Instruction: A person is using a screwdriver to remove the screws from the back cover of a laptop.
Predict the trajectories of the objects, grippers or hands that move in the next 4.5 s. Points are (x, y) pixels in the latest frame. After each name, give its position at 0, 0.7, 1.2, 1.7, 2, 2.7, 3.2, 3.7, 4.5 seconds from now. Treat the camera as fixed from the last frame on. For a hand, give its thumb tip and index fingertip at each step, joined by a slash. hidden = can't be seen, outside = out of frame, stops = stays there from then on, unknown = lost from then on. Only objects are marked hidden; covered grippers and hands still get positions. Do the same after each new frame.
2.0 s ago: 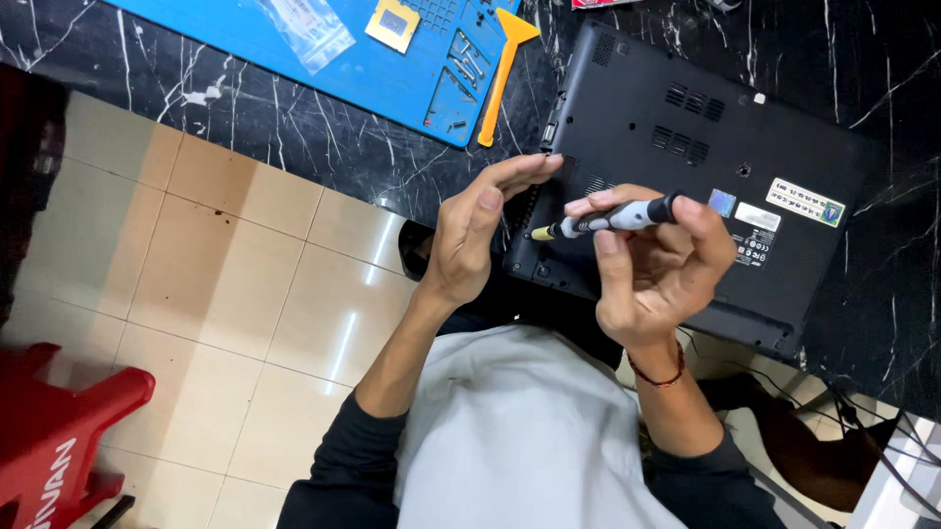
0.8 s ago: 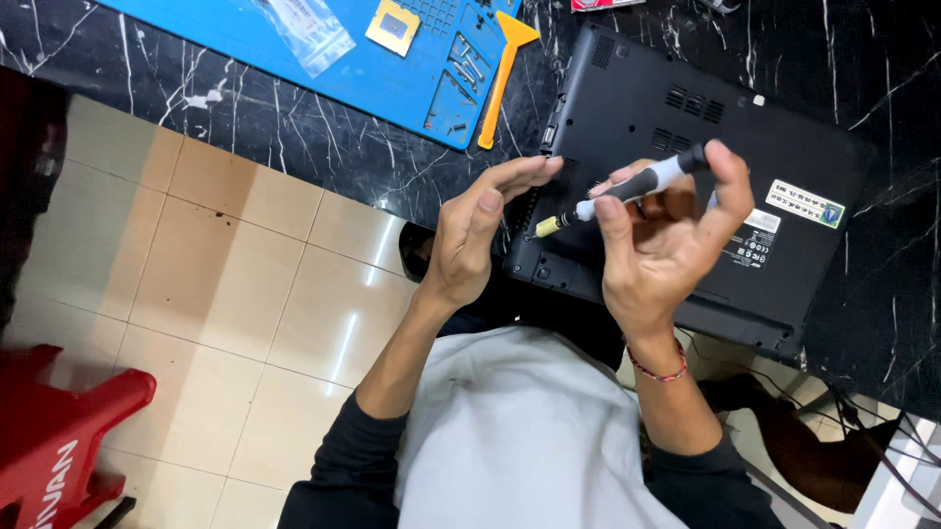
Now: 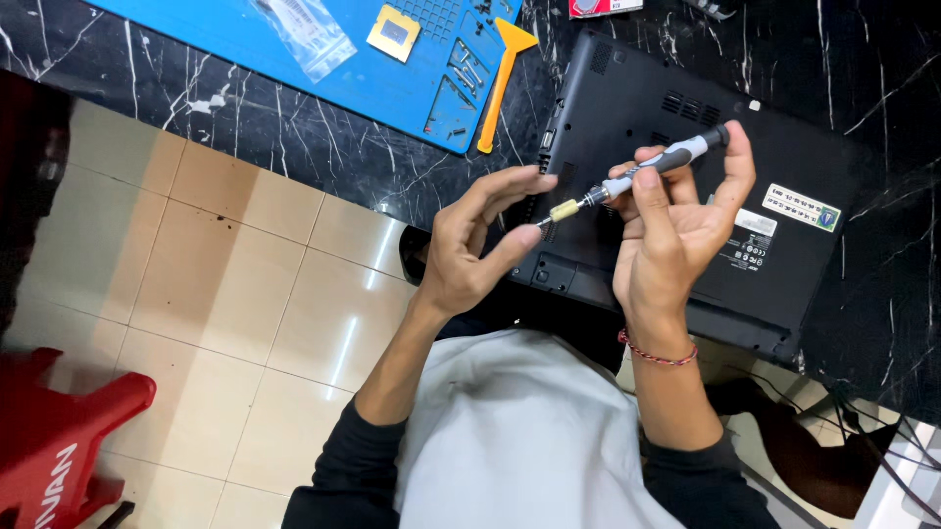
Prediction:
grey and black precision screwdriver: (641, 173) (630, 139) (635, 61) (599, 31) (595, 30) (603, 38) (675, 97) (743, 234) (684, 254)
tiny laptop screw: (537, 225) (502, 190) hidden hidden hidden hidden hidden hidden hidden
left hand: (534, 227)/(536, 172) (484, 182)/(487, 185) outside outside outside (401, 32)/(447, 26) (502, 99)/(547, 101) (580, 188)/(636, 173) (508, 239)/(565, 203)
right hand: (642, 168)/(733, 127) (639, 130)/(743, 89) (644, 50)/(770, 15) (609, 16)/outside (604, 16)/outside (613, 28)/outside (694, 92)/(803, 63) (752, 232)/(839, 205) (680, 253)/(789, 240)

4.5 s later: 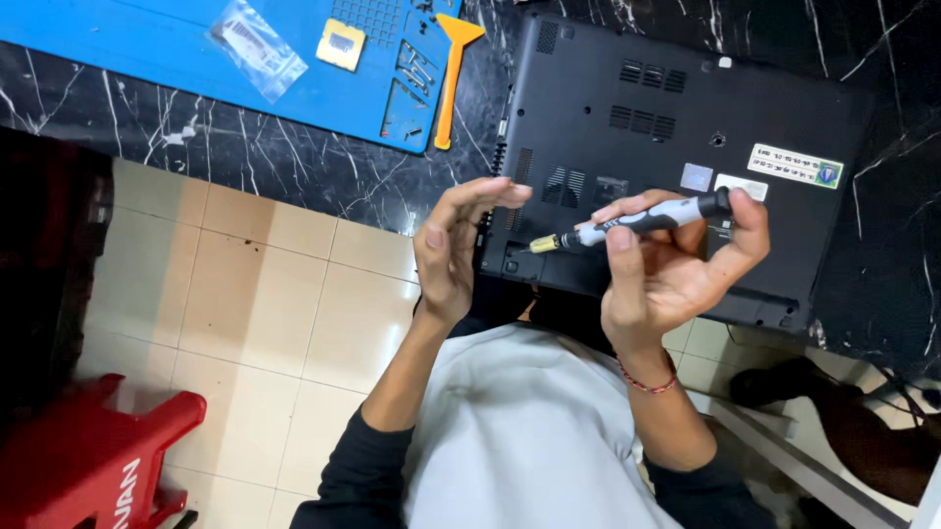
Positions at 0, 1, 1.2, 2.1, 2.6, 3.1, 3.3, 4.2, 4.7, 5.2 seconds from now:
grey and black precision screwdriver: (626, 225) (550, 254) (549, 253) (493, 271) (513, 244) (519, 241) (513, 240) (511, 226) (519, 213) (570, 202)
left hand: (434, 228)/(503, 186) (418, 230)/(488, 176) (421, 229)/(490, 176) (415, 228)/(488, 170) (405, 242)/(494, 171) (403, 248)/(492, 178) (406, 244)/(492, 177) (411, 240)/(493, 179) (411, 242)/(495, 180) (412, 245)/(496, 188)
right hand: (626, 225)/(731, 197) (541, 261)/(612, 247) (537, 262)/(610, 246) (468, 307)/(514, 285) (513, 253)/(550, 216) (530, 257)/(573, 215) (526, 258)/(562, 221) (512, 250)/(560, 195) (525, 229)/(566, 175) (567, 207)/(648, 145)

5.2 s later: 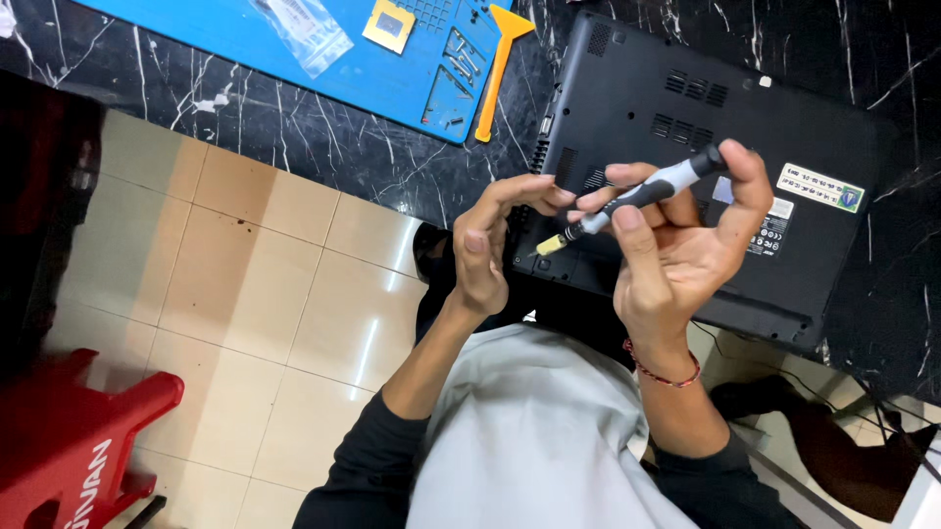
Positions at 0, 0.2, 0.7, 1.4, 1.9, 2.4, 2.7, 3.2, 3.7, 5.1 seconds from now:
grey and black precision screwdriver: (629, 201) (611, 208) (599, 215) (579, 260) (584, 249) (593, 245) (591, 244) (569, 260) (581, 243) (566, 272)
right hand: (623, 207)/(719, 151) (600, 217)/(683, 168) (589, 226)/(665, 185) (557, 277)/(637, 258) (577, 263)/(649, 257) (590, 255)/(668, 234) (592, 258)/(657, 237) (543, 270)/(605, 255) (559, 262)/(650, 214) (534, 283)/(613, 271)

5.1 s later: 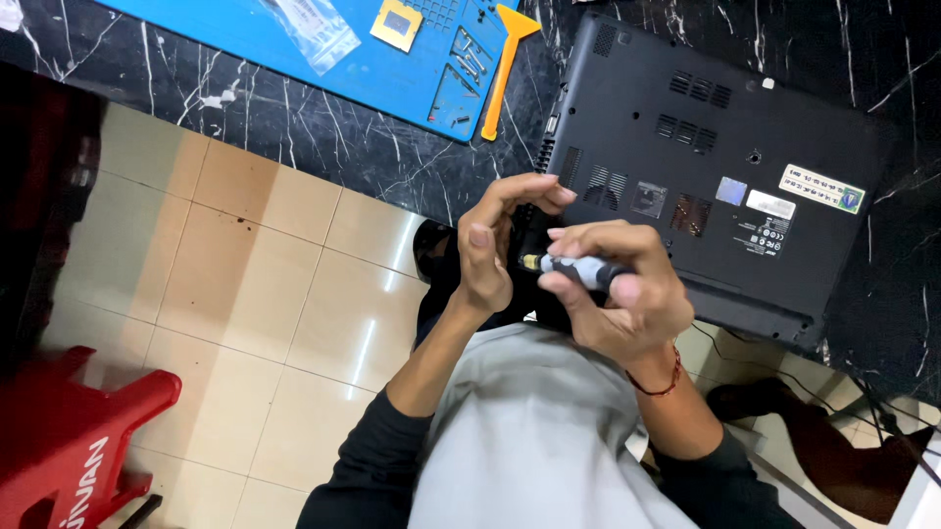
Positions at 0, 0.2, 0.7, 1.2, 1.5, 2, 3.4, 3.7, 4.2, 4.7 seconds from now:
grey and black precision screwdriver: (576, 269) (582, 253) (579, 246) (614, 194) (620, 196) (608, 230) (609, 219) (620, 201) (630, 194) (649, 134)
tiny laptop screw: hidden hidden hidden hidden hidden hidden hidden (520, 259) (524, 248) (495, 167)
left hand: (461, 226)/(554, 179) (462, 226)/(555, 179) (460, 229)/(555, 180) (526, 259)/(526, 221) (528, 262)/(523, 220) (546, 276)/(502, 188) (547, 274)/(503, 186) (548, 277)/(502, 189) (532, 254)/(515, 229) (490, 172)/(486, 168)
right hand: (542, 281)/(625, 268) (557, 283)/(640, 249) (575, 263)/(650, 225) (609, 194)/(691, 138) (614, 199)/(701, 144) (595, 240)/(681, 213) (604, 227)/(690, 186) (629, 194)/(706, 152) (647, 184)/(728, 142) (675, 119)/(796, 100)

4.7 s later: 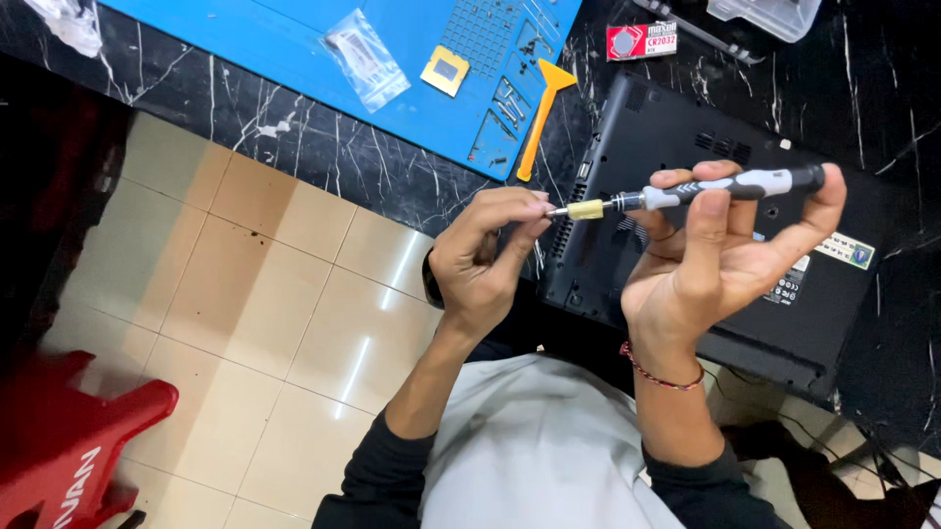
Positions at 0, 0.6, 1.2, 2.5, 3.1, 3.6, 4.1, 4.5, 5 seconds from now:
grey and black precision screwdriver: (688, 193) (656, 85) (679, 53) (677, 62) (739, 137) (876, 309) outside outside outside
left hand: (541, 219)/(539, 215) (472, 55)/(458, 24) (457, 24)/outside (441, 69)/(463, 65) (562, 134)/(571, 125) (770, 279)/(781, 273) (928, 383)/(926, 375) outside outside
right hand: (716, 183)/(826, 172) (667, 69)/(802, 69) (690, 31)/(831, 29) (692, 38)/(832, 36) (758, 126)/(883, 108) (888, 307)/outside outside outside outside

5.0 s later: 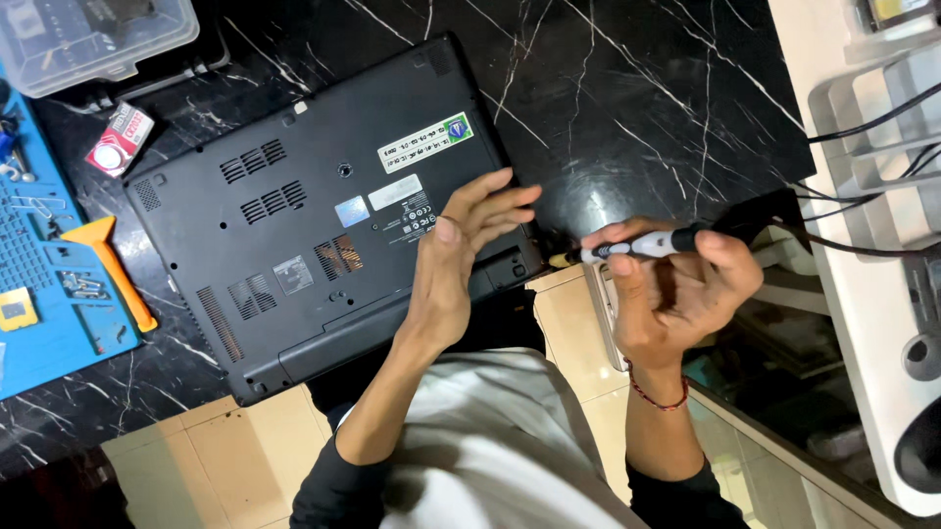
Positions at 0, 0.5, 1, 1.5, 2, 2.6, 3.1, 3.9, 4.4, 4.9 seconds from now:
grey and black precision screwdriver: (629, 247) (589, 276) (594, 274) (601, 263) (602, 270) (605, 254) (608, 248) (613, 263) (623, 255) (624, 258)
left hand: (444, 223)/(510, 178) (448, 225)/(514, 180) (454, 232)/(516, 186) (485, 261)/(533, 210) (464, 253)/(520, 207) (465, 252)/(517, 209) (465, 252)/(518, 210) (467, 254)/(524, 209) (456, 254)/(499, 189) (459, 253)/(502, 197)
right hand: (619, 254)/(695, 242) (563, 285)/(613, 289) (566, 283)/(630, 278) (599, 270)/(657, 258) (587, 278)/(668, 259) (626, 264)/(686, 230) (603, 251)/(682, 217) (620, 274)/(674, 248) (625, 263)/(694, 237) (607, 262)/(696, 241)

